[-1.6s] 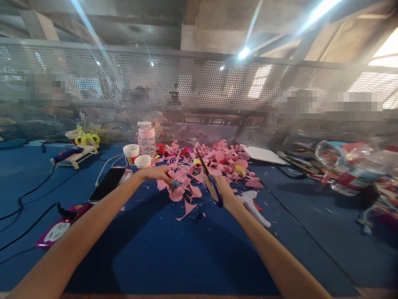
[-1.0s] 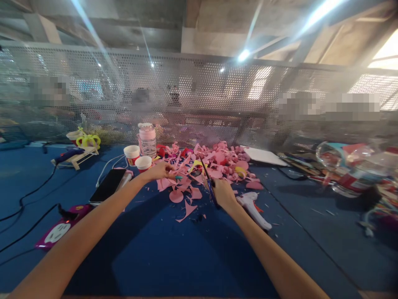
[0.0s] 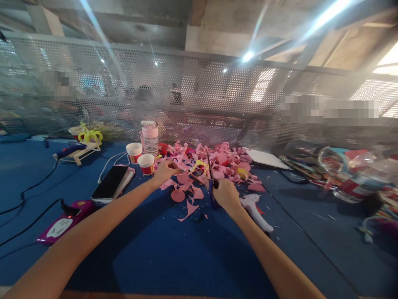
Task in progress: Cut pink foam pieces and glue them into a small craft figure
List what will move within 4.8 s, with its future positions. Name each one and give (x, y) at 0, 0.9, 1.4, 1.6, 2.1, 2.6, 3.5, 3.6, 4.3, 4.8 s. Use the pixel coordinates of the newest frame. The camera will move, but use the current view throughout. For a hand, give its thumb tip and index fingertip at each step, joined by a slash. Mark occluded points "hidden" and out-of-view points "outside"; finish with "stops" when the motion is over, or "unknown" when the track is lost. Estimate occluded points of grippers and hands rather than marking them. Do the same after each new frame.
dark-handled scissors: (211, 179) (212, 192) (212, 192) (212, 192) (212, 192) hidden hidden hidden hidden hidden
pink foam spiral tree: hidden hidden hidden hidden (174, 142) (172, 145) (170, 145) (169, 145) (165, 145) (162, 145)
left hand: (182, 170)/(177, 169) (191, 190)/(190, 190) (191, 191)/(191, 192) (190, 189)/(189, 190) (176, 153)/(174, 154) (171, 154)/(171, 156) (171, 153)/(170, 155) (170, 153)/(169, 154) (168, 153)/(167, 154) (164, 150)/(164, 151)
right hand: (210, 182)/(214, 187) (214, 174)/(210, 174) (214, 173)/(210, 175) (220, 171)/(210, 170) (196, 162)/(197, 159) (179, 152)/(177, 146) (182, 144)/(183, 144) (182, 144)/(183, 144) (174, 156)/(176, 152) (183, 151)/(184, 149)

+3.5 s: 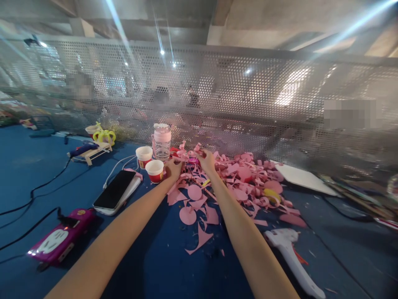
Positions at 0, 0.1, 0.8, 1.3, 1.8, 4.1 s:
pink foam spiral tree: (182, 152) (181, 151) (177, 152) (174, 151) (178, 150) (171, 145)
pink foam spiral tree: (198, 150) (198, 151) (190, 153) (199, 154) (207, 152) (189, 145)
left hand: (182, 161)/(181, 163) (181, 161)/(181, 162) (179, 160)/(178, 161) (175, 157)/(175, 157) (181, 158)/(180, 161) (174, 153)/(174, 155)
right hand: (195, 152)/(197, 151) (196, 152)/(197, 151) (185, 163)/(188, 159) (196, 159)/(197, 156) (202, 156)/(202, 154) (190, 154)/(197, 150)

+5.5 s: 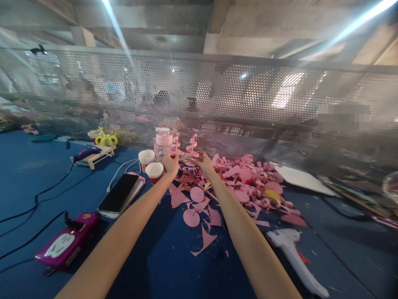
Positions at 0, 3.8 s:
pink foam spiral tree: (176, 145) (191, 151)
left hand: (177, 153)/(176, 156) (188, 162)/(187, 163)
right hand: (192, 160)/(196, 153) (274, 195)/(275, 193)

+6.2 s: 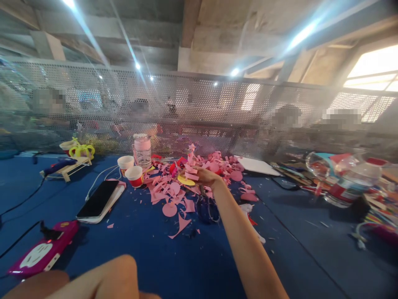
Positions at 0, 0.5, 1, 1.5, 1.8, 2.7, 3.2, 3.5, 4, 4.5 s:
pink foam spiral tree: hidden hidden (186, 166) (168, 155) (166, 154) (166, 154) (164, 154) (163, 153) (165, 154) (167, 157)
yellow foam disc: hidden hidden (180, 185) (172, 173) (166, 173) stops

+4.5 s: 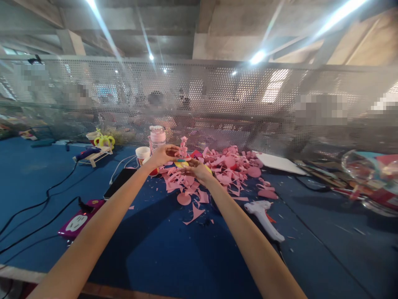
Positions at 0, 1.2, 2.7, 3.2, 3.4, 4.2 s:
pink foam spiral tree: (183, 149) (179, 149) (184, 151) (187, 149) (194, 148) (185, 157)
left hand: (181, 161)/(180, 151) (181, 155)/(180, 152) (180, 156)/(179, 151) (183, 168)/(182, 149) (186, 169)/(180, 150) (191, 172)/(187, 159)

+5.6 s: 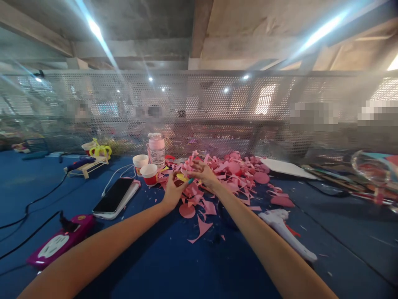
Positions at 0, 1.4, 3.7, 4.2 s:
left hand: (191, 181)/(181, 172) (194, 183)/(183, 174) (194, 185)/(186, 177) (190, 181)/(186, 178)

